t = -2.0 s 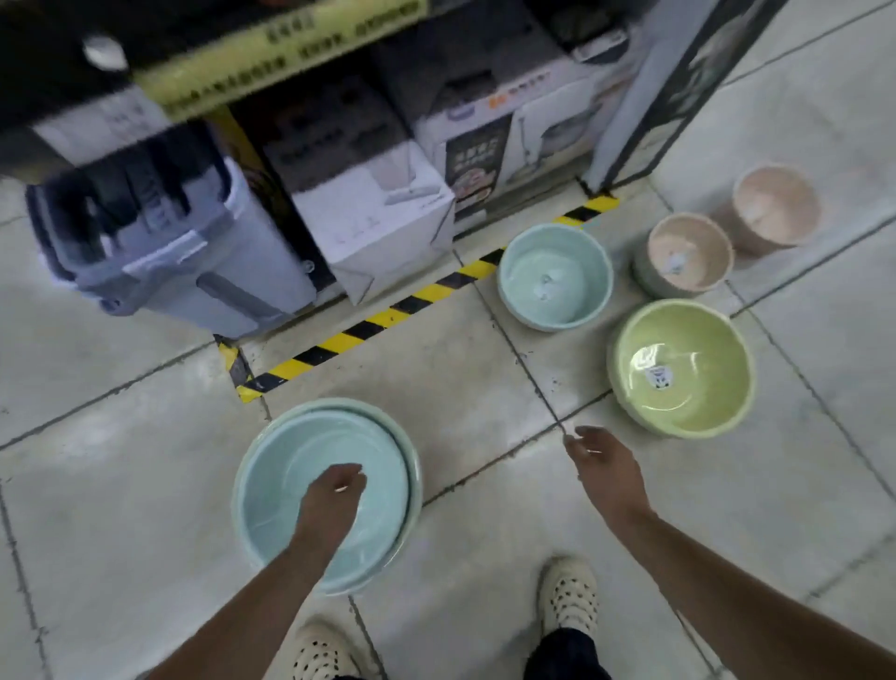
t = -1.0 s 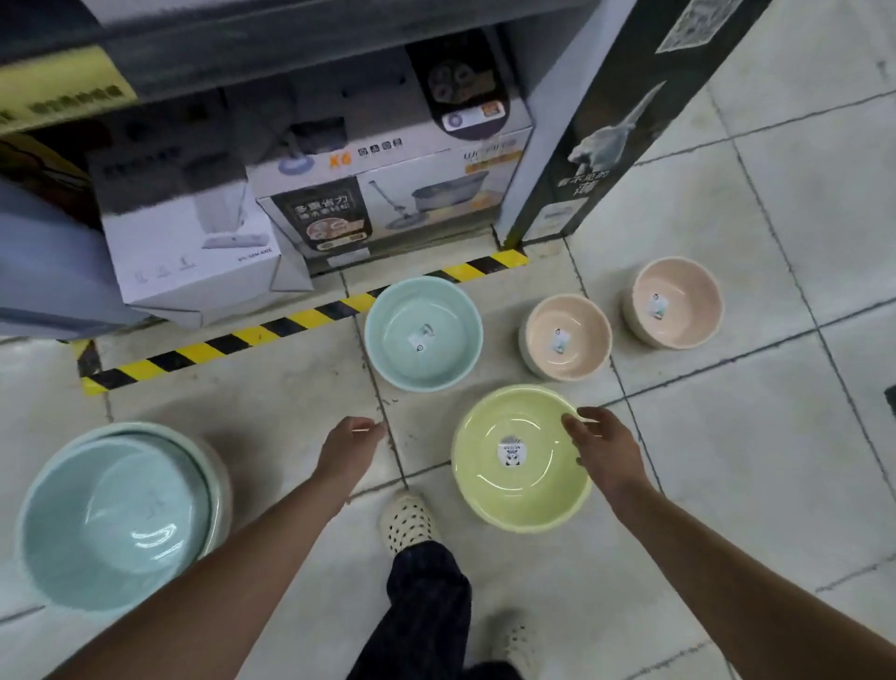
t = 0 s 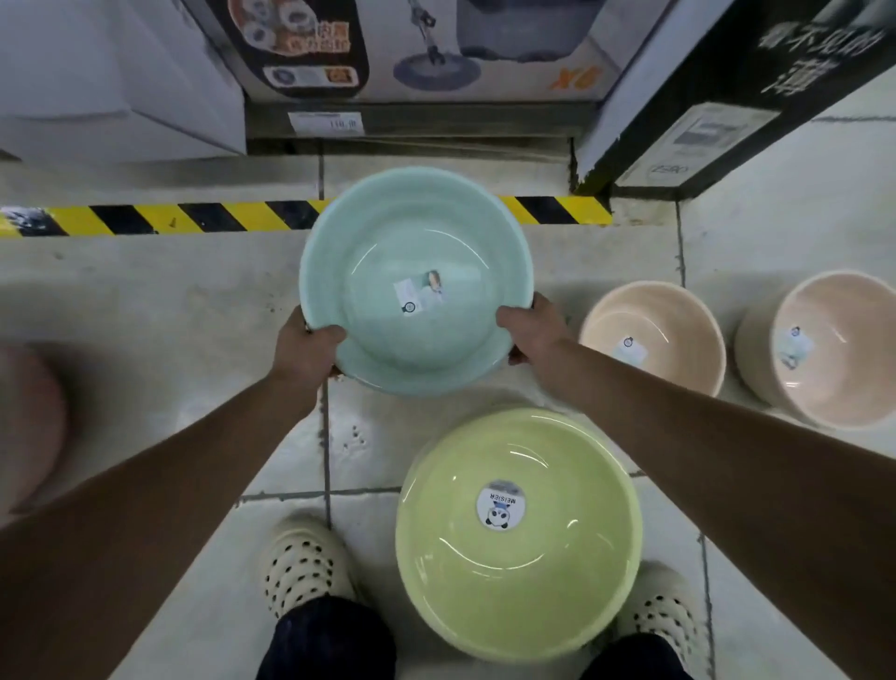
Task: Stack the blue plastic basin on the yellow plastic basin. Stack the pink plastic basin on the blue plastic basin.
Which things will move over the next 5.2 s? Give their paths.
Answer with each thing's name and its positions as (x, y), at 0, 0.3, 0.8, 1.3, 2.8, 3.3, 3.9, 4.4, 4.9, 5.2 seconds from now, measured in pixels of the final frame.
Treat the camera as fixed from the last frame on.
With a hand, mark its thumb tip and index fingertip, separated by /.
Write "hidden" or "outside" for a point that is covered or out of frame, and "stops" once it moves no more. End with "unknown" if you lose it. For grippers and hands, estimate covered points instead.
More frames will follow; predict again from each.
small light blue plastic basin: (417, 280) (486, 348) (525, 523) (507, 531) (457, 521) stops
small peach-pink plastic basin: (652, 342) (652, 342) (652, 342) (652, 342) (667, 351) (776, 342) outside (866, 359) outside (722, 546)
medium pink plastic basin: (826, 349) (826, 349) (826, 349) (826, 349) (826, 349) (826, 349) (826, 349) (829, 361) (864, 402) (677, 518)
left hand: (342, 334)/(336, 308) (392, 416)/(376, 371) (438, 570)/(421, 515) (449, 575)/(413, 503) (610, 361)/(619, 348) (714, 341)/(725, 335) (842, 344)/(843, 334) (824, 353)/(803, 324) (841, 410)/(868, 366) (667, 571)/(604, 461)
right hand: (502, 316)/(503, 306) (614, 402)/(604, 366) (651, 596)/(662, 532) (608, 596)/(627, 556) (702, 407)/(710, 373) (823, 414)/(820, 372) outside outside outside (807, 634)/(805, 540)

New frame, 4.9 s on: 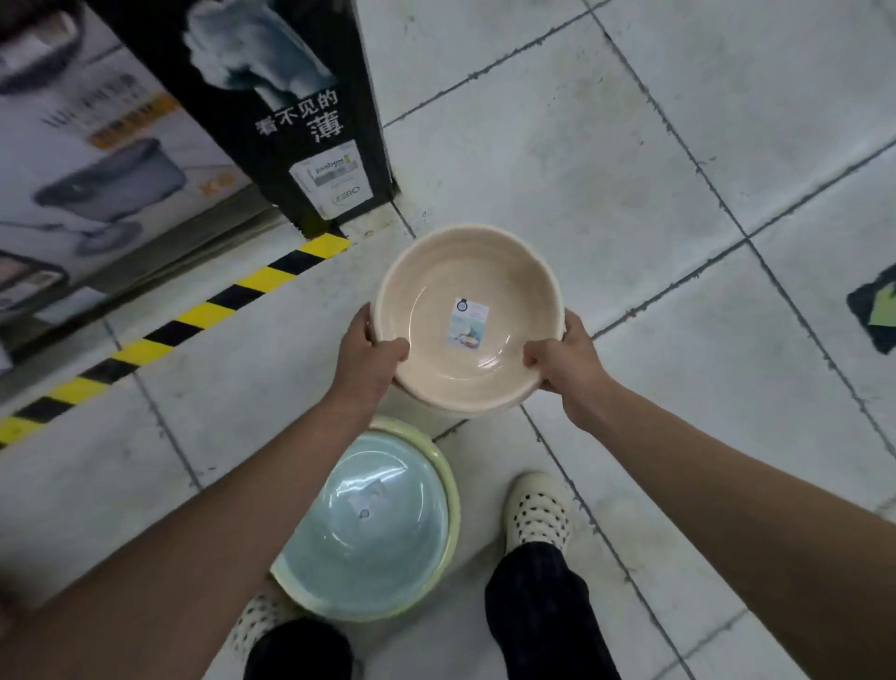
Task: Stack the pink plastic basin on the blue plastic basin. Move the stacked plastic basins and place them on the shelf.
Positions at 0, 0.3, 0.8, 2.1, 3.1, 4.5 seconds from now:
small light blue plastic basin: (367, 524) (367, 524) (367, 524) (401, 499) outside outside
yellow-green plastic basin: (367, 520) (367, 520) (367, 520) (393, 500) outside outside
small peach-pink plastic basin: (469, 318) (351, 484) (354, 556) (349, 531) hidden outside
medium pink plastic basin: (468, 321) (360, 472) (356, 534) (356, 518) hidden outside
left hand: (406, 352)/(404, 318) (286, 524)/(272, 467) (306, 593)/(285, 552) (304, 549)/(268, 519) unknown
right hand: (528, 358)/(537, 316) (424, 506)/(441, 440) (410, 574)/(421, 516) (397, 522)/(429, 454) unknown

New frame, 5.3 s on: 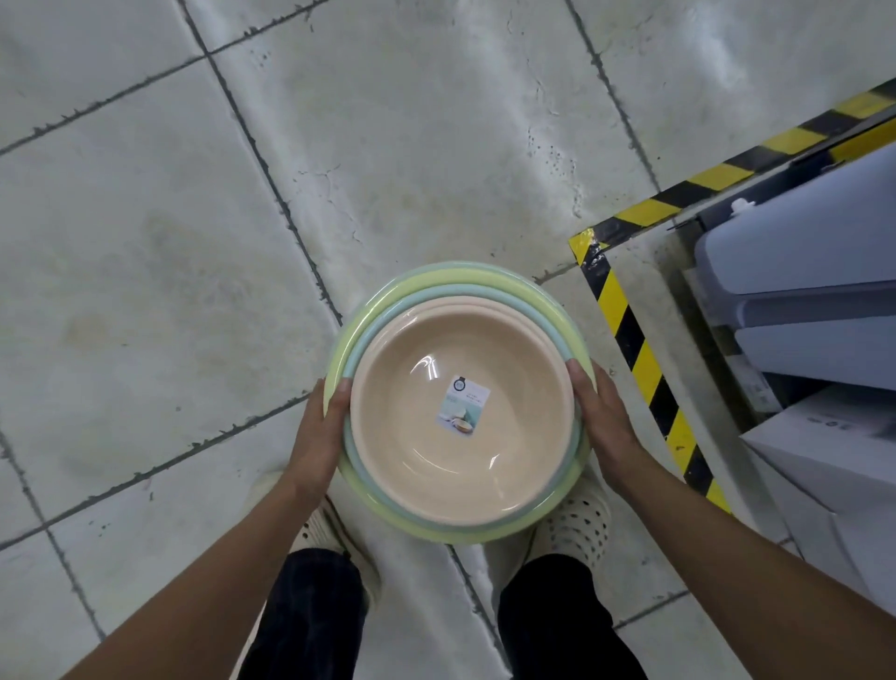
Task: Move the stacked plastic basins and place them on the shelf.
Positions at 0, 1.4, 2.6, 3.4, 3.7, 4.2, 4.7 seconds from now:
small light blue plastic basin: (462, 407) hidden hidden hidden hidden outside outside
yellow-green plastic basin: (461, 407) hidden hidden hidden hidden outside outside
small peach-pink plastic basin: (462, 412) hidden hidden hidden hidden outside outside
medium pink plastic basin: (462, 407) hidden hidden hidden hidden outside outside
large basin with pale green rim and pink base: (461, 398) hidden hidden hidden outside outside outside

